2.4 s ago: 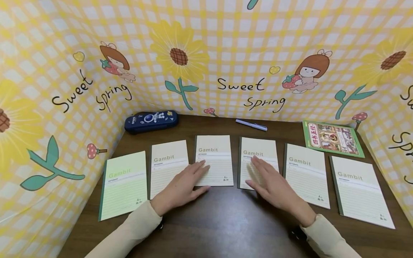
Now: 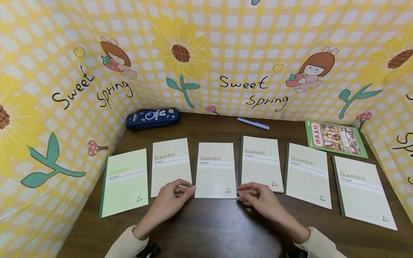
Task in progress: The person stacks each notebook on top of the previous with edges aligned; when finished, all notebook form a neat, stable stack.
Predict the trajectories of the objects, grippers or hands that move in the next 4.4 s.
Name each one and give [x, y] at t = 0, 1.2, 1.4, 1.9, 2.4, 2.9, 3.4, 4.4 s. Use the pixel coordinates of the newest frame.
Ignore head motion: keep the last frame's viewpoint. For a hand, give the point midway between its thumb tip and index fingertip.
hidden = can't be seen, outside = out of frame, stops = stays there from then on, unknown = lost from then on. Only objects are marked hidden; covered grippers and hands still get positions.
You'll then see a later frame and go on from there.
beige Gambit notebook: [216, 170] [215, 170] [215, 171] [215, 169] [222, 166] [236, 165] [248, 163] [262, 162]
left hand: [189, 187] [185, 185] [187, 187] [188, 187] [195, 185] [209, 183] [220, 179] [234, 177]
right hand: [232, 190] [230, 187] [229, 187] [230, 185] [237, 184] [250, 183] [261, 181] [273, 180]

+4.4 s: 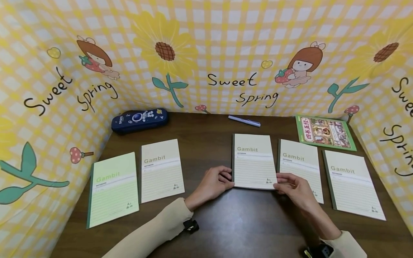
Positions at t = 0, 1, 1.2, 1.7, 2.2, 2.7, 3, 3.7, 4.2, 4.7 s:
left hand: [226, 177] [227, 178] [227, 178] [227, 177] [203, 176] [169, 176] [157, 178] [142, 182] [138, 182] [133, 180]
right hand: [266, 178] [264, 181] [264, 181] [263, 178] [240, 174] [213, 179] [201, 183] [185, 185] [179, 186] [183, 183]

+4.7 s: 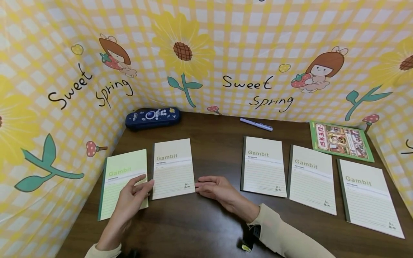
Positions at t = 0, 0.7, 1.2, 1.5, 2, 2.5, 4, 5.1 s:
beige Gambit notebook: [172, 168] [175, 168] [177, 168] [178, 169] [183, 167] [200, 164] [253, 165] [268, 165]
left hand: [144, 176] [149, 183] [151, 186] [152, 186] [157, 183] [175, 180] [224, 178] [239, 177]
right hand: [192, 183] [195, 181] [194, 182] [194, 182] [199, 181] [216, 180] [265, 182] [281, 184]

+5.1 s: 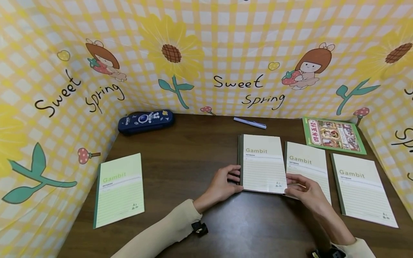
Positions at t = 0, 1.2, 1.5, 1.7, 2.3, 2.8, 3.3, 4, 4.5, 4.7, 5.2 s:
green Gambit notebook: [119, 189] [119, 189] [119, 189] [119, 189] [119, 189] [119, 189] [119, 189] [120, 188] [120, 189] [127, 185] [135, 180]
left hand: [235, 176] [232, 177] [232, 177] [232, 177] [213, 173] [172, 174] [139, 180] [99, 191] [92, 193] [96, 192] [106, 190]
right hand: [276, 182] [272, 183] [271, 183] [272, 181] [257, 172] [228, 181] [201, 186] [167, 193] [154, 193] [152, 193] [158, 184]

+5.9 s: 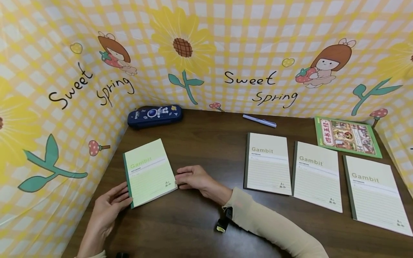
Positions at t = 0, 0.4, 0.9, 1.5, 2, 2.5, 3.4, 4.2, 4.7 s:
green Gambit notebook: [149, 172] [151, 172] [160, 171] [176, 164] [192, 159] [208, 155] [239, 155] [264, 160] [268, 161]
left hand: [125, 189] [127, 189] [135, 188] [150, 181] [167, 175] [182, 171] [211, 167] [234, 170] [240, 171]
right hand: [170, 176] [171, 176] [175, 177] [190, 173] [206, 169] [223, 167] [252, 169] [275, 174] [280, 175]

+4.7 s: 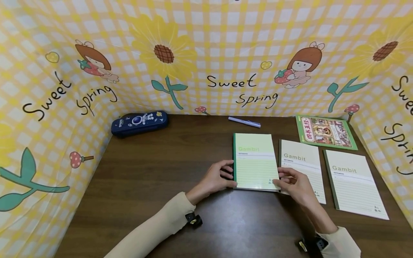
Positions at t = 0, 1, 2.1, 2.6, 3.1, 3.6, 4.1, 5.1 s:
beige Gambit notebook: [302, 169] [302, 169] [302, 169] [302, 169] [301, 170] [301, 174] [302, 182] [303, 182]
left hand: [229, 172] [229, 171] [247, 177] [273, 196] [280, 200] [281, 207] [282, 217] [278, 201]
right hand: [267, 174] [266, 176] [280, 175] [293, 184] [296, 186] [297, 193] [299, 202] [318, 199]

